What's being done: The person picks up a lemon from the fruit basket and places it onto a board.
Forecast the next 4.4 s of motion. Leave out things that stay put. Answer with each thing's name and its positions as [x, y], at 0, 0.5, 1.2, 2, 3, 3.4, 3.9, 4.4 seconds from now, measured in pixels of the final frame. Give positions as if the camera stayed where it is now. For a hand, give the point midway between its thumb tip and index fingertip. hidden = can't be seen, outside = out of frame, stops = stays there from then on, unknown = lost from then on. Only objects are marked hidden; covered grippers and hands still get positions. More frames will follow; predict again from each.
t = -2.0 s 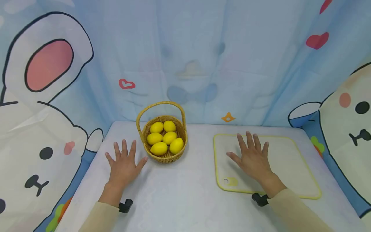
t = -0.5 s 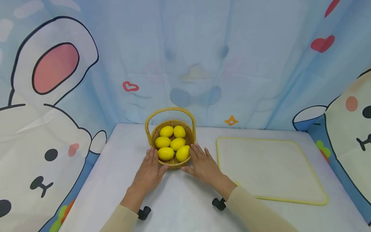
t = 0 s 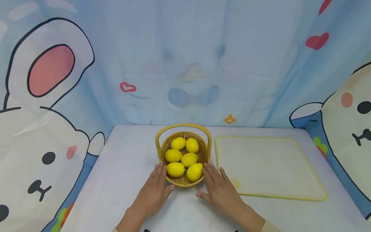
left hand: [180, 173] [177, 167] [178, 166] unknown
right hand: [209, 177] [210, 178] [211, 177] [205, 160] [193, 149] [185, 147] [183, 153] [183, 156]

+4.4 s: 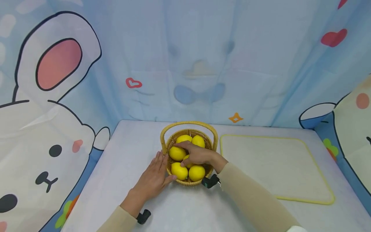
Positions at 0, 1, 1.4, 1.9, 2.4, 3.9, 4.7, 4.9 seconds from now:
yellow lemon: [177, 153] [175, 158] [175, 157] [178, 150] [182, 154] [243, 140] [238, 145] [238, 146]
right hand: [187, 153] [183, 155] [184, 155] [186, 147] [188, 152] [246, 139] [243, 144] [243, 144]

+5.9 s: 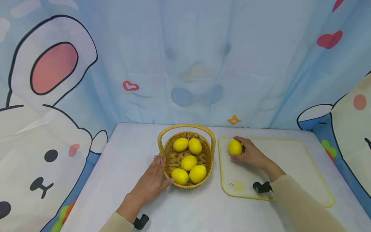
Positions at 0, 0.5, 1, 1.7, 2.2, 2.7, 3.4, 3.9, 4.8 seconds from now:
yellow lemon: [188, 163] [188, 163] [188, 163] [188, 163] [188, 163] [188, 163] [184, 161] [174, 158] [173, 156]
right hand: [241, 146] [244, 144] [241, 144] [218, 156] [197, 156] [194, 158] [192, 155] [185, 155] [180, 152]

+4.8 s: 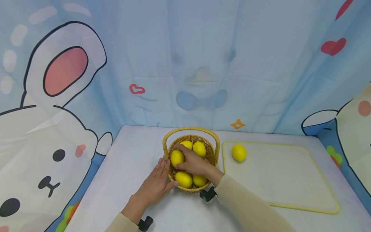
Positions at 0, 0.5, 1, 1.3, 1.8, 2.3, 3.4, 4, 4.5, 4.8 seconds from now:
yellow lemon: [177, 158] [182, 156] [190, 157] [196, 158] [205, 160] [226, 156] [261, 149] [258, 153] [259, 154] [261, 154]
right hand: [184, 155] [190, 154] [197, 155] [203, 156] [212, 158] [233, 155] [267, 146] [263, 150] stops

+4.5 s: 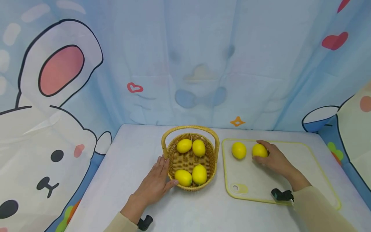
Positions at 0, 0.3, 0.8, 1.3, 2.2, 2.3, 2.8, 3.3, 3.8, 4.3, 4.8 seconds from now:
yellow lemon: [184, 178] [184, 178] [184, 178] [184, 178] [184, 178] [184, 178] [184, 178] [184, 178] [184, 178] [181, 176] [181, 163]
right hand: [263, 148] [264, 148] [263, 149] [265, 149] [261, 142] [258, 143] [240, 151] [203, 161] [192, 168] [188, 174] [189, 161]

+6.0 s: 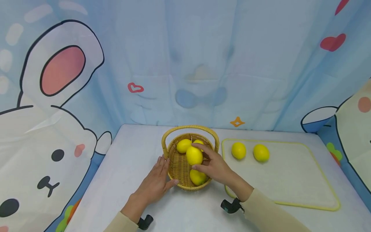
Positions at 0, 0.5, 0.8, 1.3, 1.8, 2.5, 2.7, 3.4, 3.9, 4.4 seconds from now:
yellow lemon: [194, 156] [206, 158] [214, 158] [240, 149] [274, 142] [282, 153] [281, 153] [284, 153] stops
right hand: [202, 154] [213, 157] [222, 158] [247, 148] [279, 139] [287, 148] [287, 148] [287, 149] stops

